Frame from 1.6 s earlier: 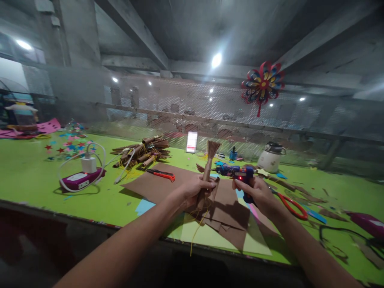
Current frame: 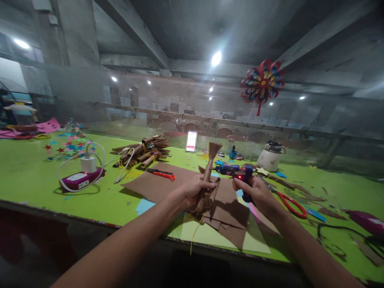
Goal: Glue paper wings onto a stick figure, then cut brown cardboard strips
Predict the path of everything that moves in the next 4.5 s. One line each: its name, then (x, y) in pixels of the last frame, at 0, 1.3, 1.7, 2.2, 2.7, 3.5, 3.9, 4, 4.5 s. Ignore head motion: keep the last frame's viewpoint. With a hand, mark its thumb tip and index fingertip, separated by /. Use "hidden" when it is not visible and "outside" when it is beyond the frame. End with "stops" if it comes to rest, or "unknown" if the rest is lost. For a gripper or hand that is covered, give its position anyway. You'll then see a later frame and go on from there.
right hand: (236, 181)/(238, 189) (236, 180)/(240, 189) (236, 182)/(239, 189) (236, 180)/(240, 188) (236, 180)/(233, 184) (235, 180)/(231, 181) stops

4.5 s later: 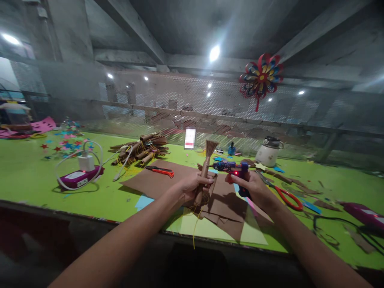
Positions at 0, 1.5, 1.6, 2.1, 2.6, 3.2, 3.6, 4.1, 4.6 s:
brown paper stick figure: (204, 174) (205, 173) (205, 173) (204, 173) (199, 167) (195, 163) (199, 165) (206, 170) (209, 170)
blue hot glue gun: (235, 169) (235, 170) (235, 170) (234, 172) (239, 174) (226, 188) stops
brown paper wing: (212, 185) (212, 186) (212, 186) (212, 184) (209, 175) (207, 171) (210, 174) (224, 162) (225, 160)
left hand: (215, 183)/(211, 181) (215, 184)/(211, 182) (215, 184)/(210, 183) (214, 182)/(210, 180) (210, 174)/(208, 172) (207, 171)/(205, 169) (209, 174)/(208, 172) (215, 181)/(214, 182) (217, 178)/(215, 179)
right hand: (232, 177)/(228, 178) (232, 180)/(232, 182) (232, 180)/(232, 182) (232, 181)/(230, 180) (239, 179)/(236, 170) (217, 175)/(209, 167) (213, 175)/(206, 170) (223, 161)/(221, 163) (218, 165)/(217, 165)

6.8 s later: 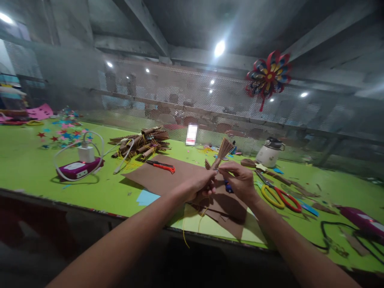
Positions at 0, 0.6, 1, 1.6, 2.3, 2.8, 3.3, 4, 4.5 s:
brown paper stick figure: (213, 170) (212, 169) (212, 168) (213, 168) (209, 168) (210, 166) (211, 164) stops
brown paper wing: (229, 170) (228, 171) (231, 169) (233, 170) (228, 169) (227, 172) (226, 166) (227, 162) (226, 166)
left hand: (217, 173)/(217, 182) (216, 172)/(214, 184) (215, 172)/(211, 181) (217, 172)/(214, 179) (211, 171)/(211, 178) unknown
right hand: (222, 171)/(220, 170) (221, 173)/(219, 172) (221, 172)/(221, 168) (221, 171)/(219, 169) (216, 170)/(212, 170) (216, 172)/(213, 172) (217, 168)/(214, 167) (221, 165)/(222, 157) (218, 167)/(213, 164)

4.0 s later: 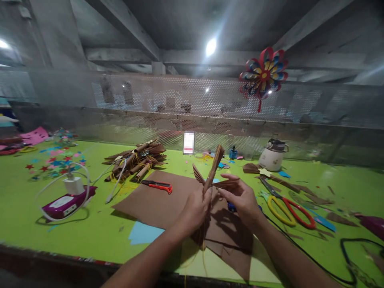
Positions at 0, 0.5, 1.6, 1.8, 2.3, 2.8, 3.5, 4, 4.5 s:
brown paper wing: (227, 184) (226, 190) (231, 185) (232, 185) (234, 182) (229, 183) (224, 187) (233, 179) (230, 181)
right hand: (220, 191)/(221, 178) (217, 192)/(212, 186) (218, 189)/(218, 187) (221, 188)/(220, 189) (227, 182)/(228, 184) (220, 190)/(217, 189) (219, 193)/(216, 193) (226, 184)/(224, 187) (275, 162)/(271, 163)

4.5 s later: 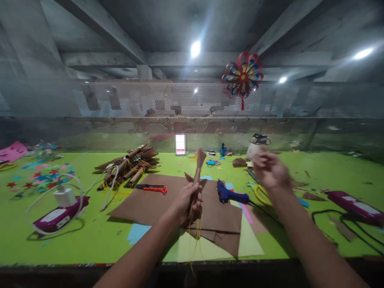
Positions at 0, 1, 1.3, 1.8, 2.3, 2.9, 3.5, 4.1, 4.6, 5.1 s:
brown paper stick figure: (196, 182) (194, 181) (187, 180) (188, 181) (192, 180) (196, 182) (196, 183) stops
blue hot glue gun: (230, 194) (230, 194) (230, 194) (230, 180) (242, 160) (226, 178) stops
brown paper wing: (217, 176) (211, 181) (200, 176) (202, 181) (210, 182) (217, 185) (216, 188) stops
left hand: (199, 184)/(200, 188) (204, 188)/(203, 189) (195, 184)/(193, 185) (196, 187)/(195, 188) (203, 187)/(199, 190) (207, 192)/(203, 195) (208, 193)/(203, 195) stops
right hand: (253, 155)/(250, 156) (203, 188)/(197, 186) (234, 187)/(229, 184) (233, 189)/(228, 182) (252, 164)/(241, 167) (234, 186)/(227, 194) (233, 189)/(230, 197) (233, 188)/(232, 198) stops

